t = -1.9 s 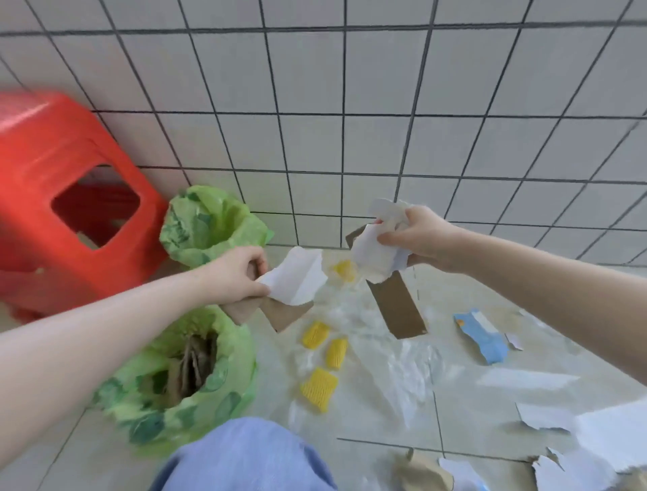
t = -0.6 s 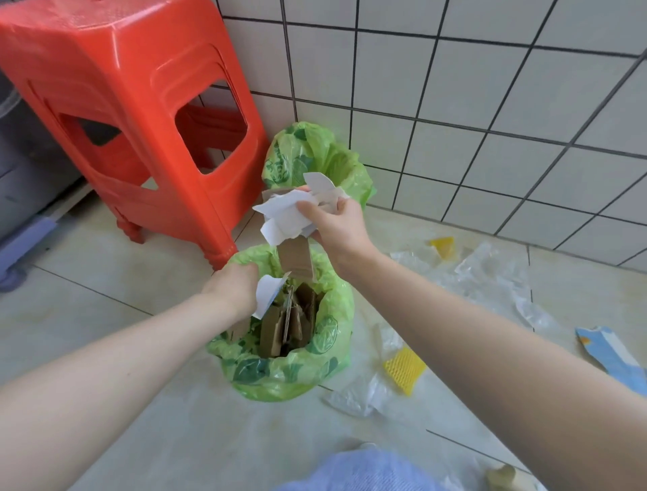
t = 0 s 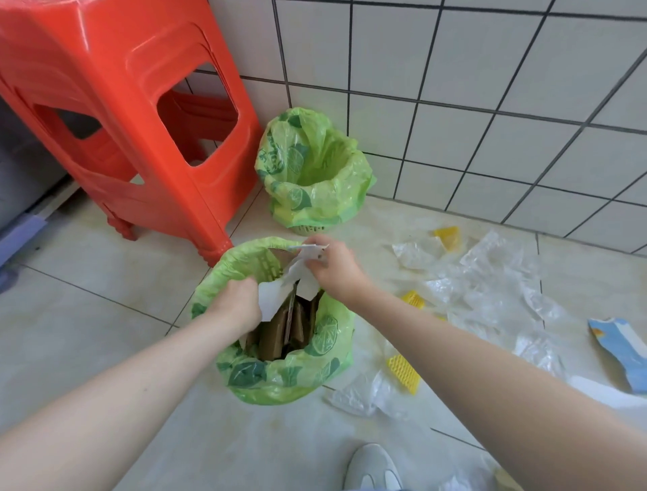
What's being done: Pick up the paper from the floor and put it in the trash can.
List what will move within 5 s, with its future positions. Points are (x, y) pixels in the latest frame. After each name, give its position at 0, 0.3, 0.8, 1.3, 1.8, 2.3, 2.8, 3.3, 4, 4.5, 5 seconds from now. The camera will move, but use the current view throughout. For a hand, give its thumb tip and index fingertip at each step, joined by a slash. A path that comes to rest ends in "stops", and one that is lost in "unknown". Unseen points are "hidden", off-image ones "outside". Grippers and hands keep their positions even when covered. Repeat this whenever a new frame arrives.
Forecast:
bunch of white and brown paper scraps: (269, 300) (274, 307) (254, 319) (254, 319) hidden hidden hidden hidden hidden hidden hidden
bunch of white, blue and brown carton scraps: (305, 269) (287, 280) (283, 316) (296, 337) hidden hidden hidden hidden hidden hidden hidden
torn blue carton piece with white back: (622, 349) (622, 349) (622, 349) (622, 349) (622, 349) (622, 349) (622, 349) (622, 349) (617, 345) outside outside
left hand: (241, 304)/(249, 299) (266, 319)/(264, 321) (245, 293)/(249, 298) (364, 273)/(369, 277) (610, 346)/(610, 355) (646, 424)/(640, 427) (629, 388)/(631, 383) (639, 379)/outside (627, 365)/outside outside outside
right hand: (310, 258)/(301, 253) (311, 278)/(300, 271) (301, 315)/(288, 266) (488, 298)/(471, 277) outside outside outside outside outside outside outside

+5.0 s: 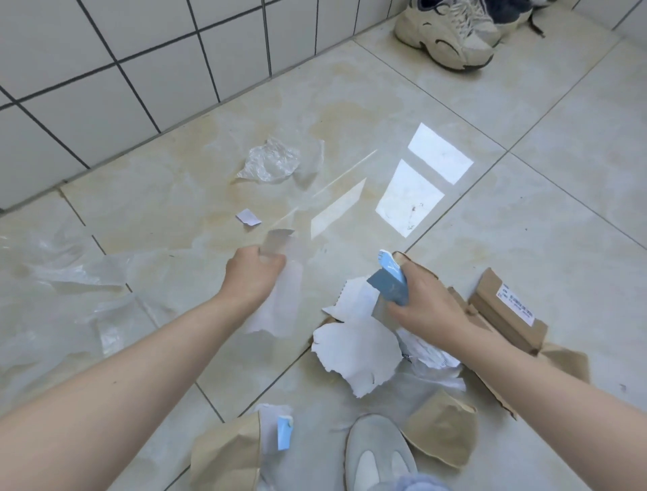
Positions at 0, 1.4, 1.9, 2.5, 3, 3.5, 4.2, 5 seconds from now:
torn blue carton piece with white back: (278, 289) (371, 359) (362, 354) (301, 335) (133, 374) hidden hidden hidden
blue and white carton strip: (389, 279) (463, 329) (478, 325) (459, 295) (359, 256) hidden hidden hidden
large torn white paper: (357, 352) (357, 352) (372, 380) (337, 328) (175, 324) hidden hidden hidden
long brown cardboard piece: (483, 349) (483, 349) (485, 370) (449, 322) (319, 321) hidden hidden hidden
left hand: (278, 257)/(278, 266) (351, 341)/(353, 344) (356, 340)/(347, 340) (306, 310)/(308, 302) (110, 354)/(124, 302) unknown
right hand: (395, 300)/(399, 287) (474, 356)/(485, 333) (478, 352)/(497, 342) (447, 305)/(460, 296) (324, 281)/(341, 262) unknown

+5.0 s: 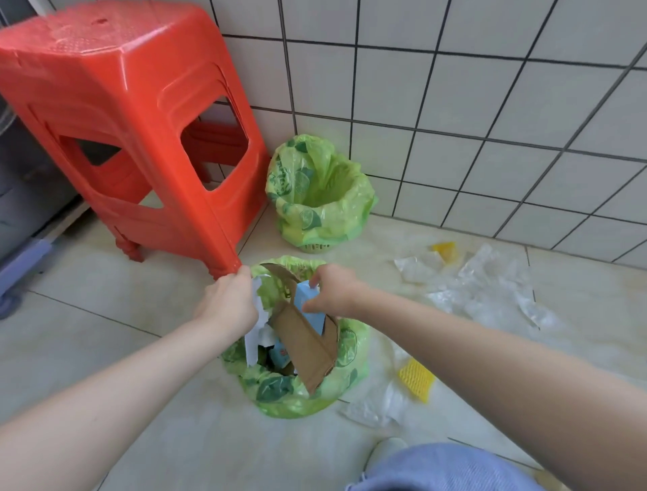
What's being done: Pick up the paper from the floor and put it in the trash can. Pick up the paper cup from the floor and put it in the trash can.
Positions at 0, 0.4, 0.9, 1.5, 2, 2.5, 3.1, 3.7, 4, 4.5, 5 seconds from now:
torn blue carton piece with white back: (253, 329) (271, 339) (273, 334) hidden hidden hidden hidden hidden hidden hidden hidden
large torn white paper: (263, 322) (273, 349) hidden hidden hidden hidden hidden hidden hidden hidden hidden
left hand: (232, 300)/(243, 288) (266, 321)/(266, 311) (281, 298)/(280, 263) (531, 319)/(541, 321) outside outside outside outside outside outside outside
right hand: (302, 305)/(316, 288) (307, 306)/(308, 294) (359, 291)/(356, 280) outside/(643, 360) outside outside outside outside outside outside outside

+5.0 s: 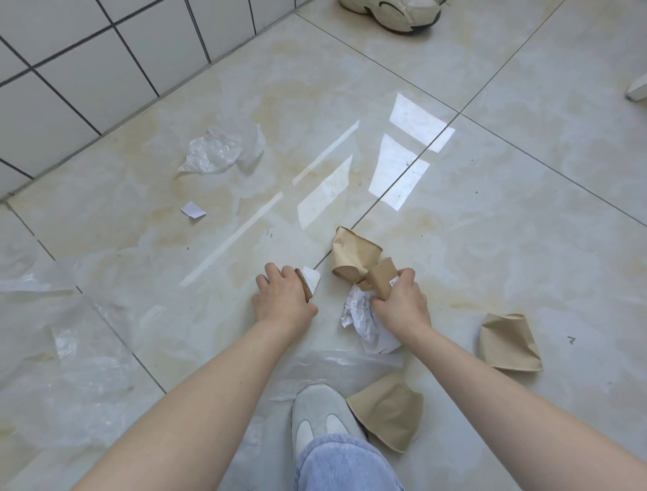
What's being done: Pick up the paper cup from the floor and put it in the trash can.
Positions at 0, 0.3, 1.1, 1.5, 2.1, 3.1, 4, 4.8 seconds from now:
small brown cardboard scrap: (303, 283) (295, 286) (237, 242) (217, 220) (212, 224) (188, 231) hidden hidden
white scrap with serrated edge: (311, 278) (300, 280) (248, 241) (228, 222) (219, 224) (192, 248) hidden hidden
folded cardboard with white label: (384, 277) (399, 273) (342, 288) (323, 303) (290, 287) (253, 265) hidden hidden
crumpled white paper: (364, 318) (375, 312) (336, 328) hidden hidden (312, 321) hidden hidden
tiny white paper scrap: (193, 211) (193, 211) (193, 211) hidden hidden hidden hidden outside
left hand: (310, 307)/(286, 282) (290, 303)/(276, 283) (240, 265)/(220, 242) (216, 239)/(199, 214) (205, 232)/(198, 220) (172, 249)/(170, 246) unknown
right hand: (375, 296)/(395, 282) (393, 290)/(408, 277) (348, 318)/(347, 285) (342, 309)/(331, 290) (309, 300)/(293, 272) (272, 286)/(256, 245) unknown

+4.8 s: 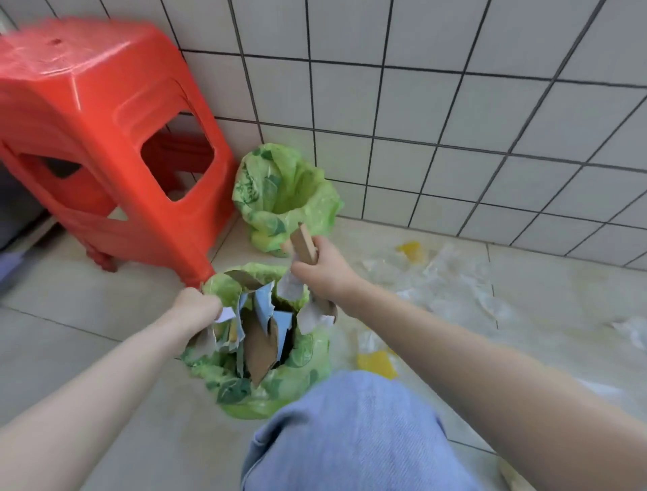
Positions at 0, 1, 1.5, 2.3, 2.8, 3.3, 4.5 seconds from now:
folded cardboard with white label: (306, 253) (285, 303) (282, 289) (292, 310) stops
crumpled white paper: (306, 304) (267, 312) (267, 307) (275, 350) stops
left hand: (209, 312)/(205, 307) (244, 317)/(229, 302) (240, 316)/(240, 309) (251, 276)/(254, 272) (412, 295)/(418, 296) (553, 381)/(564, 387) outside
right hand: (295, 264)/(299, 249) (269, 295)/(285, 293) (273, 297)/(281, 284) (317, 296)/(323, 281) (510, 321)/(500, 308) outside outside

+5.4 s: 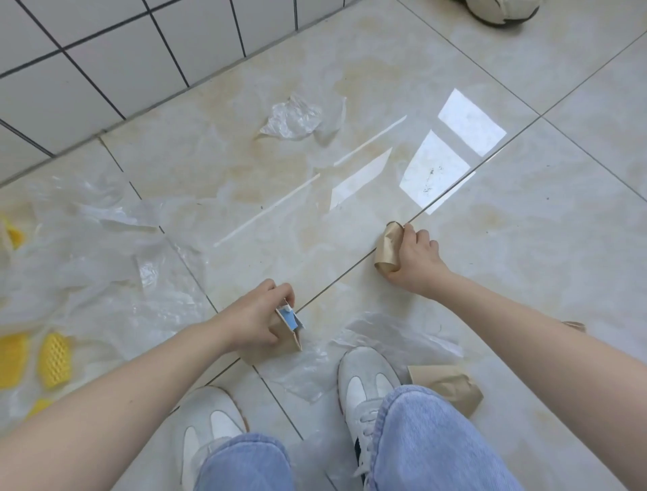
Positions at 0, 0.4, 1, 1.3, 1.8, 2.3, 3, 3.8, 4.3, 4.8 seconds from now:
small white and blue paper scrap: (289, 318) (263, 294) (107, 270) outside hidden hidden outside hidden hidden hidden
crushed brown paper cup: (275, 336) (256, 327) (128, 316) outside outside outside outside hidden hidden hidden
crushed brown paper cup: (390, 247) (378, 251) (225, 246) outside hidden hidden outside hidden hidden hidden
left hand: (272, 335)/(290, 309) (268, 324)/(262, 298) (123, 298)/(107, 279) outside unknown
right hand: (376, 267)/(410, 226) (367, 272)/(394, 235) (248, 276)/(258, 210) outside unknown

